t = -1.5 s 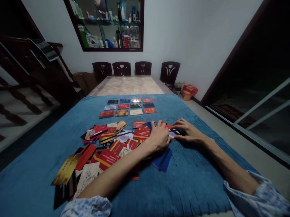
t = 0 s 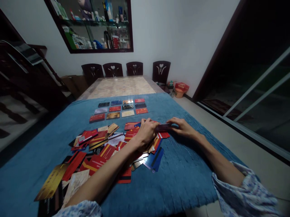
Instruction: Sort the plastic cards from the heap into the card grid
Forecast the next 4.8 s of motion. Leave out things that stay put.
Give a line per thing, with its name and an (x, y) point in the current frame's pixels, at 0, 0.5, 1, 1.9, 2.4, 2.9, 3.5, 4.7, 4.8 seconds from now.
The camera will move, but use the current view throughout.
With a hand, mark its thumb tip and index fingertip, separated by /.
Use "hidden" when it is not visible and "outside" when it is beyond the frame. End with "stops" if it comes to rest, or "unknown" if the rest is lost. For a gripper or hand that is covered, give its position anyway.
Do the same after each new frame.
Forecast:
pale lavender cards: (164, 127) (163, 126) (164, 121) (159, 124) stops
left hand: (155, 129)/(160, 128) (153, 127)/(158, 128) (155, 126)/(158, 128) (154, 126)/(159, 125) (151, 127)/(156, 123) stops
right hand: (169, 127)/(165, 126) (167, 128)/(167, 129) (170, 118)/(169, 118) (160, 124)/(158, 124) (166, 125)/(162, 122) (166, 127)/(161, 121) (167, 128)/(162, 120) (165, 128)/(161, 121) (164, 128)/(161, 121)

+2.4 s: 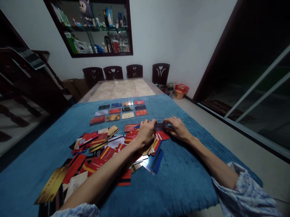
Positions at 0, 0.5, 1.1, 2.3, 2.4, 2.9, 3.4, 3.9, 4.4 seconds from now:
pale lavender cards: (160, 127) (160, 126) (160, 126) (160, 126) (159, 126) (153, 125) (138, 126) (124, 123) (112, 122)
left hand: (151, 129)/(156, 125) (151, 127)/(155, 125) (151, 128)/(155, 124) (153, 130)/(154, 125) (153, 130)/(154, 126) (146, 131)/(147, 126) (131, 131)/(133, 126) (117, 130)/(120, 124) (106, 128)/(110, 121)
right hand: (166, 127)/(162, 123) (166, 129)/(161, 123) (167, 130)/(162, 122) (165, 130)/(161, 123) (164, 130)/(161, 123) (158, 130)/(154, 124) (144, 130)/(141, 123) (129, 127)/(127, 121) (119, 126)/(117, 120)

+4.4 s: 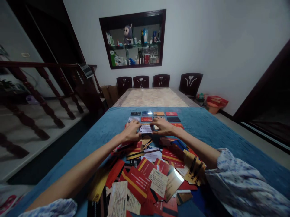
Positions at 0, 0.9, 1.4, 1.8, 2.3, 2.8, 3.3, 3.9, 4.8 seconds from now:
pale lavender cards: (145, 129) (133, 119) stops
left hand: (140, 134)/(143, 127) (129, 123)/(131, 120) (128, 122)/(130, 120) (128, 123)/(130, 123) (128, 123)/(131, 122) (127, 122)/(132, 120) (126, 121)/(130, 116) (131, 120)/(134, 119) (152, 136)/(157, 135)
right hand: (152, 134)/(150, 128) (139, 122)/(139, 120) (139, 122)/(139, 120) (139, 122)/(139, 120) (140, 122)/(139, 120) (140, 122)/(139, 120) (143, 117)/(142, 116) (154, 119)/(154, 121) (172, 133)/(173, 134)

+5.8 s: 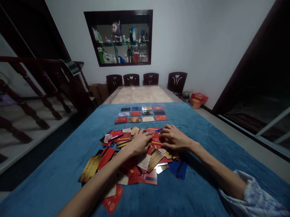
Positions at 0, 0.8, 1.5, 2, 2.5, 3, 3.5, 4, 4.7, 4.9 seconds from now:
red cards with white text: (156, 139) (156, 139) (156, 136) (155, 133) (155, 132) (154, 131) (155, 131) (154, 131) (152, 132) (151, 131)
left hand: (150, 144)/(153, 142) (152, 143)/(152, 144) (150, 137)/(151, 140) (147, 135)/(151, 137) (146, 134)/(153, 130) (145, 134)/(150, 129) (147, 134)/(152, 126) (148, 136)/(152, 126) (145, 137)/(149, 129) (143, 136)/(147, 130)
right hand: (160, 146)/(160, 141) (162, 146)/(159, 141) (163, 136)/(160, 137) (163, 132)/(159, 131) (163, 133)/(158, 129) (162, 134)/(157, 127) (162, 135)/(157, 125) (162, 135)/(157, 126) (158, 137)/(155, 128) (156, 136)/(154, 128)

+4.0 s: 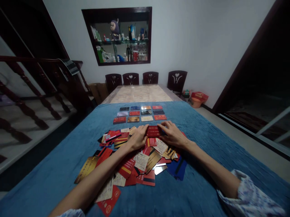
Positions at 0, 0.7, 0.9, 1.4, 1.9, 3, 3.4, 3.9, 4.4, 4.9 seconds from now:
red cards with white text: (153, 131) (150, 132) (149, 131) (142, 125) (136, 120) (134, 112) stops
left hand: (146, 136)/(151, 126) (143, 137)/(148, 129) (141, 136)/(146, 129) (135, 132)/(140, 125) (130, 125)/(134, 121) (129, 116)/(132, 113) (129, 116)/(131, 115) (129, 117)/(130, 116) (128, 118)/(131, 116) (128, 118)/(131, 114)
right hand: (160, 135)/(156, 125) (157, 137)/(153, 128) (155, 136)/(152, 128) (149, 131)/(146, 124) (143, 125)/(142, 120) (139, 116)/(139, 113) stops

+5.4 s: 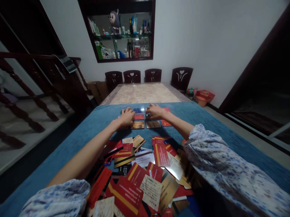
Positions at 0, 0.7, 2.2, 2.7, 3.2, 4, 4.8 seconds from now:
red cards with gold stripe: (161, 154) (161, 154) (165, 151) (166, 150) (168, 150) (169, 149) (166, 141)
left hand: (131, 121)/(135, 116) (137, 135)/(144, 128) (159, 159)/(165, 153) (158, 158)/(166, 153) (158, 154)/(163, 152) (162, 154)/(160, 157) (158, 141)/(164, 141)
right hand: (148, 117)/(148, 116) (161, 126)/(162, 128) (170, 156)/(169, 147) (166, 159)/(171, 149) (176, 158)/(171, 151) (180, 153)/(175, 153) (175, 139)/(170, 137)

